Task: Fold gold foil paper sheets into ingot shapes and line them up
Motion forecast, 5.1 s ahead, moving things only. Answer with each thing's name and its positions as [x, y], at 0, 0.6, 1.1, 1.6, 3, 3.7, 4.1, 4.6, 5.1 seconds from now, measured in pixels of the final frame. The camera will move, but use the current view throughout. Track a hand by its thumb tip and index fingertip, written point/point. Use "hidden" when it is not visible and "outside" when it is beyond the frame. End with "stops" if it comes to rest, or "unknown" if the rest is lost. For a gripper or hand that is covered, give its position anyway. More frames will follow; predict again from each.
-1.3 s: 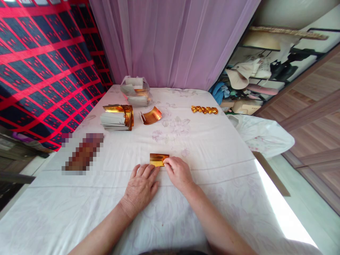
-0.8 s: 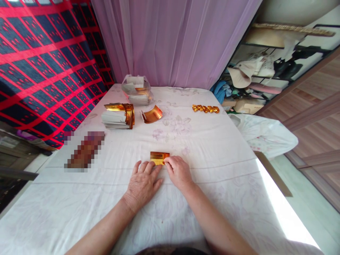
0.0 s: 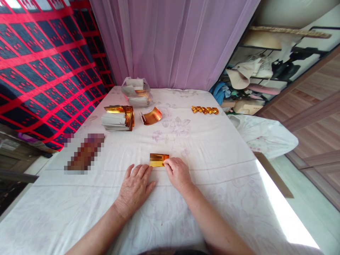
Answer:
gold foil paper sheet: [159, 160] [159, 160] [159, 160] [160, 160] [163, 147] stops
left hand: [153, 179]/[153, 169] [152, 178]/[152, 167] [155, 178]/[156, 168] [155, 178]/[156, 168] [162, 161]/[164, 153] [160, 162]/[164, 152] stops
right hand: [166, 163]/[163, 165] [165, 164]/[164, 166] [161, 164]/[164, 165] [173, 163]/[175, 167] [167, 149]/[167, 150] [168, 150]/[168, 151] [169, 149]/[168, 151] [169, 149]/[168, 152] [166, 150]/[168, 151]

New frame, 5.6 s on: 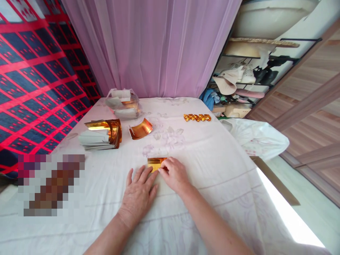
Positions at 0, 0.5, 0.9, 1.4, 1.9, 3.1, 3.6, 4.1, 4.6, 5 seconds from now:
gold foil paper sheet: [157, 164] [158, 164] [158, 165] [157, 165] [158, 165] [158, 168] [157, 168] [157, 174] [157, 171] [156, 171]
left hand: [154, 184]/[158, 171] [154, 184]/[157, 172] [153, 184]/[156, 172] [152, 183]/[154, 173] [154, 184]/[156, 174] [146, 179]/[149, 172] [147, 177]/[148, 178] [143, 180]/[149, 178] [144, 179]/[149, 176] [144, 176]/[145, 174]
right hand: [161, 168]/[162, 170] [163, 168]/[164, 170] [168, 169]/[163, 162] [165, 168]/[165, 167] [166, 169]/[165, 167] [168, 172]/[167, 172] [168, 172]/[167, 169] [171, 171]/[165, 174] stops

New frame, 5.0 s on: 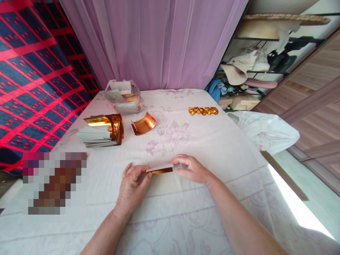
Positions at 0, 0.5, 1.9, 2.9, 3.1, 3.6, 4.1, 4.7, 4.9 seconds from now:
left hand: [149, 173]/[150, 171] [150, 173]/[150, 171] [163, 187]/[160, 172] [163, 189]/[160, 170] [161, 186]/[160, 170] [159, 182]/[160, 170] [159, 182]/[159, 171] [165, 189]/[168, 176] [168, 192]/[168, 176]
right hand: [177, 170]/[170, 168] [171, 166]/[171, 167] [174, 165]/[173, 163] [170, 166]/[168, 167] [171, 167]/[168, 167] [177, 184]/[172, 174] [174, 172]/[174, 174] [173, 168]/[173, 169] [173, 168]/[173, 169]

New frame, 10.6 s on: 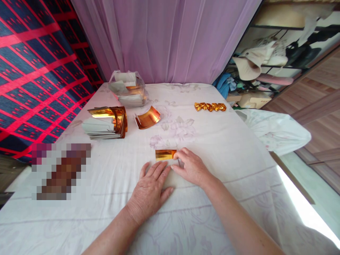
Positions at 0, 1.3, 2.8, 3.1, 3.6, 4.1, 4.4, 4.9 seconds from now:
left hand: [172, 187]/[171, 168] [171, 187]/[171, 169] [168, 187]/[170, 171] [166, 185]/[168, 171] [160, 178]/[163, 175] [155, 175]/[158, 177] [157, 175]/[160, 175] [159, 177]/[164, 174]
right hand: [174, 165]/[175, 161] [183, 165]/[173, 162] [177, 165]/[174, 162] [177, 165]/[174, 162] [177, 165]/[174, 162] [177, 165]/[174, 163] [177, 164]/[174, 162] [169, 168]/[173, 162]

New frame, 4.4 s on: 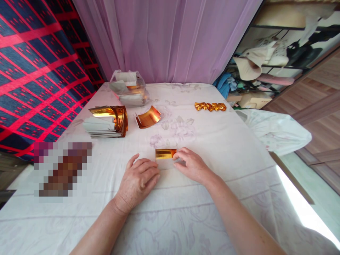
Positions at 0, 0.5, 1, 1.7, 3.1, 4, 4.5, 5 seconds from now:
right hand: [177, 163]/[174, 162] [169, 167]/[173, 161] [178, 166]/[174, 161] [177, 166]/[174, 162] [177, 166]/[174, 161] [177, 167]/[172, 158] [177, 166]/[171, 159] [173, 167]/[172, 159]

